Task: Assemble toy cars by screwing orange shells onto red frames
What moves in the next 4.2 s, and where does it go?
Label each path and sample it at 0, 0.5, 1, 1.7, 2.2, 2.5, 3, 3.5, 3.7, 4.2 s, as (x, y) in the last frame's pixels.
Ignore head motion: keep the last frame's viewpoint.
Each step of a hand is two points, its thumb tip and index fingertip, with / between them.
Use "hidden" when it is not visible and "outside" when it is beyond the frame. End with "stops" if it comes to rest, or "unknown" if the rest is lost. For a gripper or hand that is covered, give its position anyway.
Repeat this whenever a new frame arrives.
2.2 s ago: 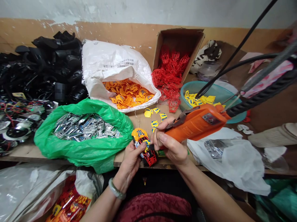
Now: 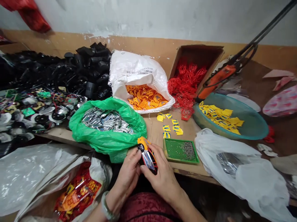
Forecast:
black toy car chassis: (142, 157) (121, 184) (58, 173) (152, 149) (152, 148) (152, 149) (151, 156) (149, 156) (148, 152) (146, 149)
red plastic car frame: hidden hidden hidden hidden (179, 120) (161, 147) (158, 154) (154, 156) (152, 151) (149, 149)
left hand: (143, 150)/(146, 147) (111, 170)/(120, 173) (30, 167)/(41, 157) (147, 140)/(147, 136) (149, 138)/(150, 135) (150, 139)/(153, 136) (154, 146)/(156, 140) (156, 147)/(153, 142) (152, 142)/(151, 140) (154, 144)/(150, 140)
right hand: (144, 165)/(145, 145) (148, 160)/(151, 149) unknown

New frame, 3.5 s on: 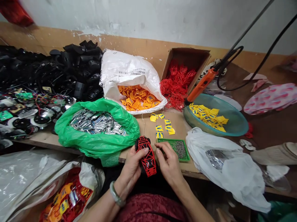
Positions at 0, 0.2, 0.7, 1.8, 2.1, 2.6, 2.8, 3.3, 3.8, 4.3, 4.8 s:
black toy car chassis: (142, 157) (141, 153) (139, 151) (142, 142) (142, 149) (148, 159) (147, 162) (145, 171) (153, 182) (154, 170) (154, 171)
red plastic car frame: (147, 157) (145, 152) (142, 150) (146, 143) (143, 149) (149, 159) (149, 162) (148, 170) (143, 183) (142, 167) (141, 169)
orange car shell: hidden hidden hidden (138, 99) (144, 118) (149, 141) (149, 144) (150, 149) (155, 160) (154, 153) (154, 151)
left hand: (149, 148)/(146, 143) (145, 143)/(144, 141) (147, 145)/(144, 141) (150, 148)/(147, 137) (145, 141)/(146, 140) (153, 146)/(152, 144) (153, 149)/(152, 147) (150, 150)/(152, 152) (151, 159)/(159, 171) (154, 178)/(155, 152) (152, 177)/(153, 153)
right hand: (157, 150)/(152, 147) (147, 164)/(148, 148) (151, 154)/(148, 144) (137, 99)/(138, 97) (148, 116)/(145, 117) (160, 146)/(152, 147) (160, 149)/(152, 149) (164, 155)/(153, 155) (157, 158)/(152, 157) (153, 158)/(151, 155) (157, 148)/(149, 152)

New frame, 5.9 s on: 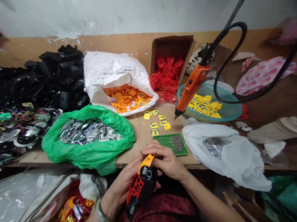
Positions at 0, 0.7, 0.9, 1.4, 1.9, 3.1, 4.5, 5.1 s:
black toy car chassis: (146, 188) (142, 187) (138, 172) (139, 169) (138, 169) (138, 169) (138, 169) (141, 170)
red plastic car frame: (135, 187) (141, 183) (139, 168) (139, 166) (139, 165) (139, 166) (139, 166) (142, 166)
orange car shell: (147, 162) (140, 159) (140, 147) (142, 146) stops
left hand: (146, 160)/(154, 154) (144, 159)/(141, 152) (146, 148)/(143, 146) stops
right hand: (147, 161)/(142, 155) (159, 154)/(153, 149) (183, 143)/(178, 138) (182, 145)/(175, 143) (182, 147)/(172, 140) (173, 147)/(167, 145) (184, 143)/(179, 142) (182, 141)/(181, 143)

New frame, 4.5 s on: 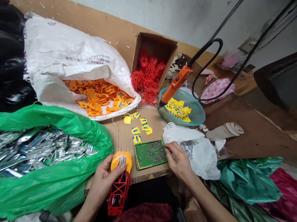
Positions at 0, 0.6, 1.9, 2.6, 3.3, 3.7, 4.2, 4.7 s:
black toy car chassis: (118, 194) (122, 197) (122, 198) stops
right hand: (165, 150)/(160, 148) (163, 146)/(161, 148) (166, 144)/(165, 146) (162, 145)/(161, 146) (149, 156)/(150, 145) (148, 158)/(148, 146) (146, 163)/(142, 154) (158, 147)/(153, 142)

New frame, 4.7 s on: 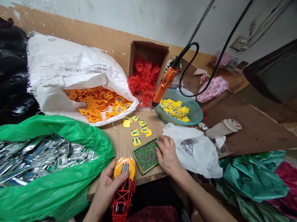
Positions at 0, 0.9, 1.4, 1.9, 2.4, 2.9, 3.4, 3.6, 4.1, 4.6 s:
right hand: (158, 148)/(152, 143) (151, 153)/(148, 147) (149, 157)/(145, 150) (156, 163)/(150, 154) (151, 167)/(147, 155) (161, 151)/(152, 146) (159, 155)/(154, 155) (157, 156)/(153, 150) (153, 160)/(150, 152) (158, 157)/(154, 152)

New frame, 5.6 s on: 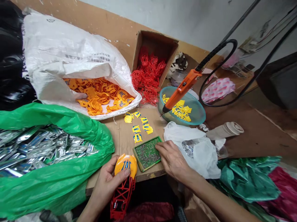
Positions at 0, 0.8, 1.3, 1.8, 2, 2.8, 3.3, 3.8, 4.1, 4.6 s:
green screw tray: (149, 153) (150, 154) (149, 154) (150, 154) (150, 155) (149, 154) (150, 155) (149, 155) (150, 155) (152, 164)
right hand: (161, 154)/(154, 149) (164, 157)/(159, 157) (164, 158)/(160, 157) (166, 155)/(159, 153) (161, 163)/(155, 157) (168, 158)/(162, 159) (162, 163)/(155, 162) (165, 154)/(157, 154) (166, 153)/(162, 156) (167, 176)/(168, 180)

